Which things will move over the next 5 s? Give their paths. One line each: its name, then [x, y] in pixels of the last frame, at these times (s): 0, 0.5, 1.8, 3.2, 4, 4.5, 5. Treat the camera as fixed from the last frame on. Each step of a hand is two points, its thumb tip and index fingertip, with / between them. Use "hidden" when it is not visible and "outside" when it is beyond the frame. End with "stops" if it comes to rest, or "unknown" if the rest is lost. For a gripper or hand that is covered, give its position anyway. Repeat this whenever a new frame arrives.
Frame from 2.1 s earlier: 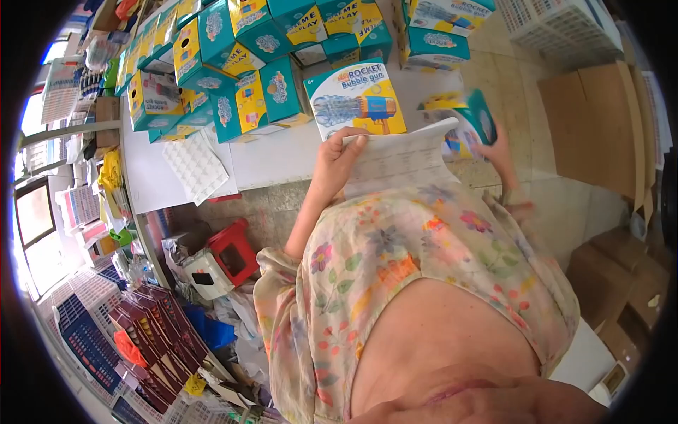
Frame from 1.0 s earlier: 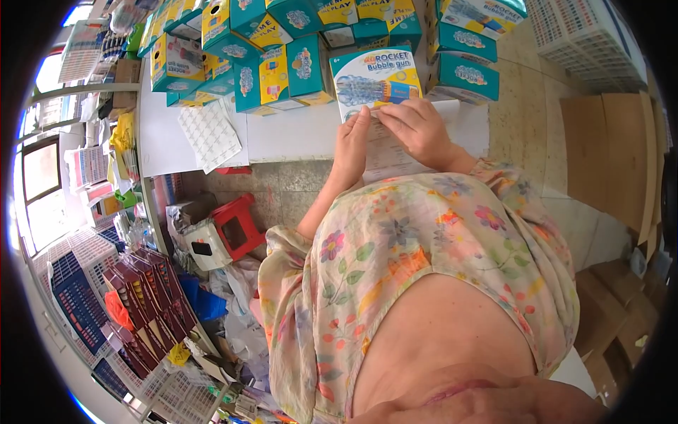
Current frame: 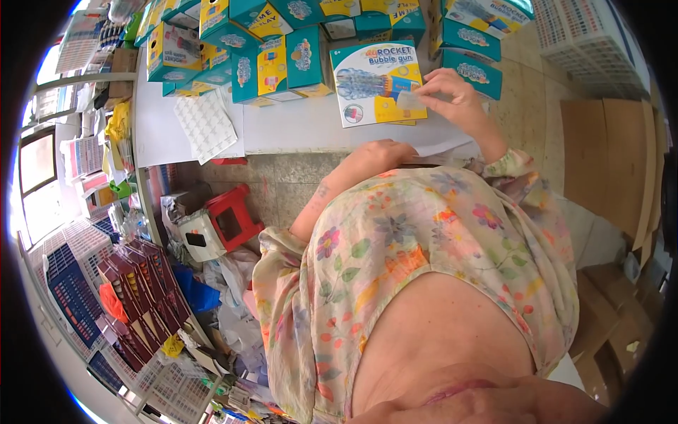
teal and yellow bubble gun box: [378, 82] [378, 82] [378, 80] [489, 32] stops
white sheet of labels: [429, 146] [431, 144] [381, 140] [436, 147] [404, 115] [402, 117] [394, 119]
small white sticker label: [410, 101] [409, 111] [395, 108] hidden hidden hidden hidden
left hand: [406, 166]/[412, 157] [413, 162]/[415, 150] [334, 110]/[337, 108] [396, 132]/[396, 132] [347, 104]/[355, 101] [377, 126]/[372, 105] [380, 121]/[376, 110]
right hand: [425, 99]/[421, 91] [421, 108]/[418, 103] [394, 91]/[395, 82] [454, 114]/[447, 103] [446, 111]/[443, 71] [440, 112]/[435, 85] [417, 118]/[417, 111]

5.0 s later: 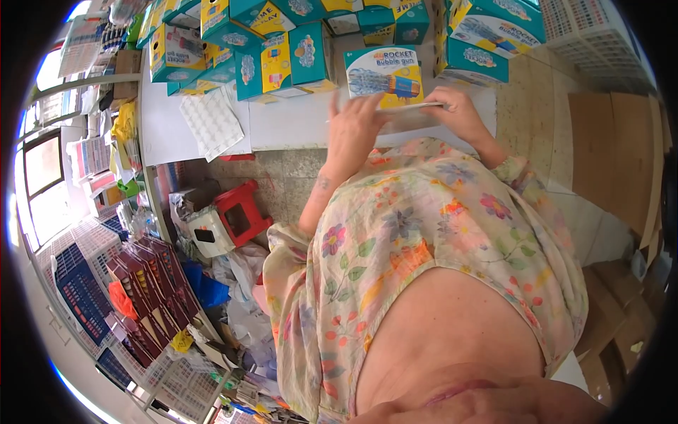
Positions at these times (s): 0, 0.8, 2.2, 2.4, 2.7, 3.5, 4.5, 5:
teal and yellow bubble gun box: [385, 76] [385, 76] [385, 76] [384, 74] [401, 77] [473, 89] stops
white sheet of labels: [400, 114] [399, 133] [373, 131] [378, 121] [395, 124] [431, 142] [394, 132] [399, 133]
left hand: [386, 117]/[382, 106] [391, 134]/[389, 133] [404, 137]/[404, 133] [362, 103]/[361, 102] [374, 109]/[375, 110] [416, 140]/[416, 138] [378, 124]/[375, 127] [378, 134]/[376, 133]
right hand: [425, 113]/[424, 106] [423, 92]/[424, 90] [406, 93]/[411, 75] [413, 85]/[411, 75] [431, 100]/[430, 84] [475, 109]/[483, 98] [409, 124]/[406, 121] [413, 109]/[410, 108]

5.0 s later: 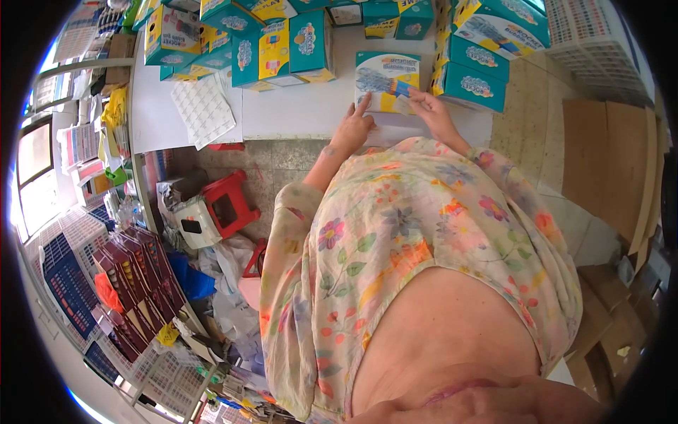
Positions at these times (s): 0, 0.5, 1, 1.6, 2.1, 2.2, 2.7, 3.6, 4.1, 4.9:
teal and yellow bubble gun box: [387, 82] [387, 82] [387, 82] [387, 82] [387, 82] [387, 82] [369, 89] [498, 52] [504, 47] [504, 47]
white sheet of labels: [394, 127] [393, 135] [397, 135] hidden hidden hidden [377, 137] [460, 126] [403, 104] [228, 114]
small white sticker label: [404, 89] [400, 110] [395, 115] [394, 114] hidden hidden hidden hidden hidden hidden
left hand: [372, 127]/[370, 125] [380, 150]/[377, 145] [384, 156]/[387, 145] [386, 148]/[386, 145] [383, 144]/[384, 139] [375, 134]/[376, 129] [353, 134]/[354, 131] [422, 127]/[424, 125] [363, 86]/[365, 89] [243, 78]/[251, 87]
right hand: [410, 104]/[407, 102] [402, 112]/[402, 106] [401, 116]/[400, 111] [399, 117]/[400, 111] [396, 106]/[416, 90] [393, 106]/[401, 96] [397, 116]/[404, 80] [495, 87]/[505, 67] [498, 82]/[517, 62] outside

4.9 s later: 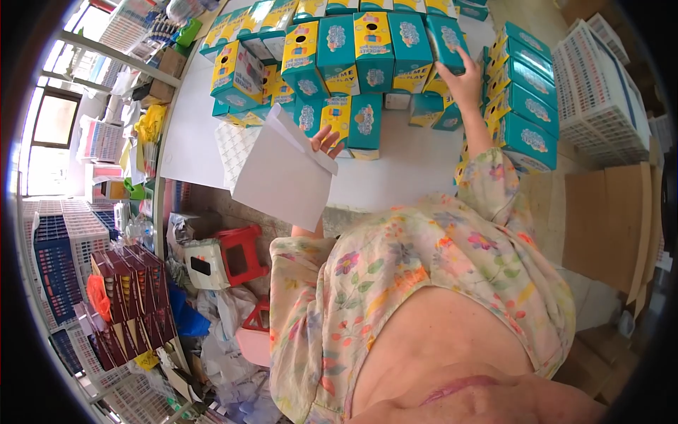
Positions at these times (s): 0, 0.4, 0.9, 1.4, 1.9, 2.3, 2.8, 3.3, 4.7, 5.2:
teal and yellow bubble gun box: [449, 48] [482, 65] [393, 146] [407, 147] [426, 154] [433, 156] [426, 174] [428, 173] [418, 162] [418, 159]
white sheet of labels: [286, 172] [286, 187] [292, 176] [299, 191] [317, 206] [347, 197] [355, 195] [357, 194] [352, 185] [353, 182]
left hand: [306, 143]/[311, 152] [310, 163]/[319, 169] [320, 157]/[339, 163] [330, 168]/[341, 178] [353, 184]/[368, 196] [371, 188]/[385, 200] [371, 199]/[384, 207] [371, 204]/[383, 210] [362, 221]/[371, 222] [357, 227]/[365, 227]
right hand: [438, 65]/[458, 48] [498, 94]/[522, 81] [470, 150]/[458, 115] [470, 126]/[452, 111] [452, 128]/[425, 123] [443, 129]/[415, 127] unknown

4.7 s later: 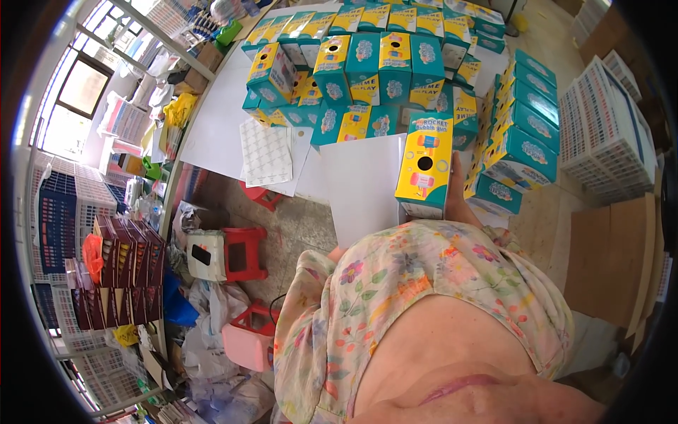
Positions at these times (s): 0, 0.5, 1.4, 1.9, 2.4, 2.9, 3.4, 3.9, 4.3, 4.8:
teal and yellow bubble gun box: [425, 164] [426, 165] [426, 165] [426, 164] [419, 138] [412, 141] [413, 140] [396, 148] [381, 145] [373, 147]
white sheet of labels: [362, 188] [363, 188] [364, 188] [362, 187] [340, 181] [332, 182] [329, 179] [346, 195] [332, 195] [317, 209]
left hand: [367, 223]/[377, 226] [362, 232]/[370, 233] [358, 247]/[364, 239] [354, 242]/[363, 234] [371, 173]/[381, 161] [364, 174]/[374, 180] [369, 160]/[374, 165] [372, 193]/[373, 164] [351, 207]/[356, 184] [343, 192]/[350, 183]
right hand: [454, 152]/[430, 147] [455, 154]/[431, 149] [454, 154]/[430, 149] [454, 153]/[430, 148] [464, 132]/[445, 122] [455, 135]/[447, 121] [454, 139]/[448, 120] [424, 162]/[417, 143] [417, 158]/[403, 143] [407, 150]/[403, 131]

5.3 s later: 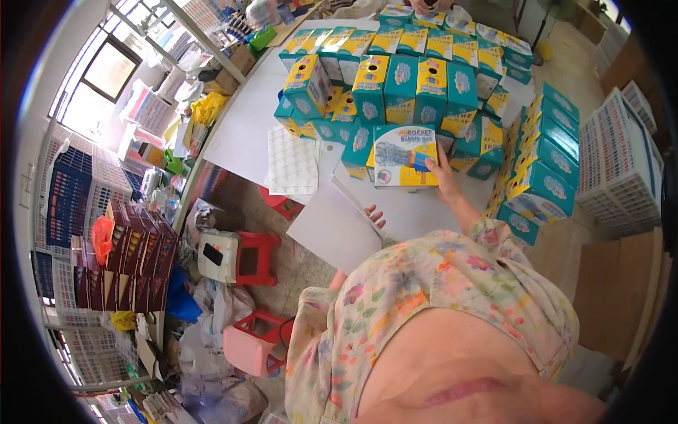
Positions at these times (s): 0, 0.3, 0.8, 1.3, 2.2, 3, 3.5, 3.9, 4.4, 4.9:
white sheet of labels: [335, 226] [342, 222] [350, 218] [396, 184] [425, 218] [431, 212] [438, 221] [438, 227] [439, 224] [435, 219]
small white sticker label: hidden hidden hidden hidden hidden hidden [434, 159] [424, 166] stops
left hand: [361, 212]/[369, 208] [371, 213]/[379, 210] [371, 214]/[383, 209] [365, 165]/[366, 163] [412, 202]/[408, 198] [404, 196]/[403, 199] [419, 214]/[416, 211] [422, 214]/[421, 212] [423, 209]/[423, 207] [423, 205]/[419, 204]
right hand: [427, 159]/[432, 141] [425, 160]/[430, 143] [424, 153]/[434, 141] [458, 139]/[443, 134] [437, 202]/[433, 196] [434, 205]/[432, 198] [440, 154]/[443, 152] [427, 161]/[431, 160] [428, 162]/[431, 161] [426, 167]/[430, 157]

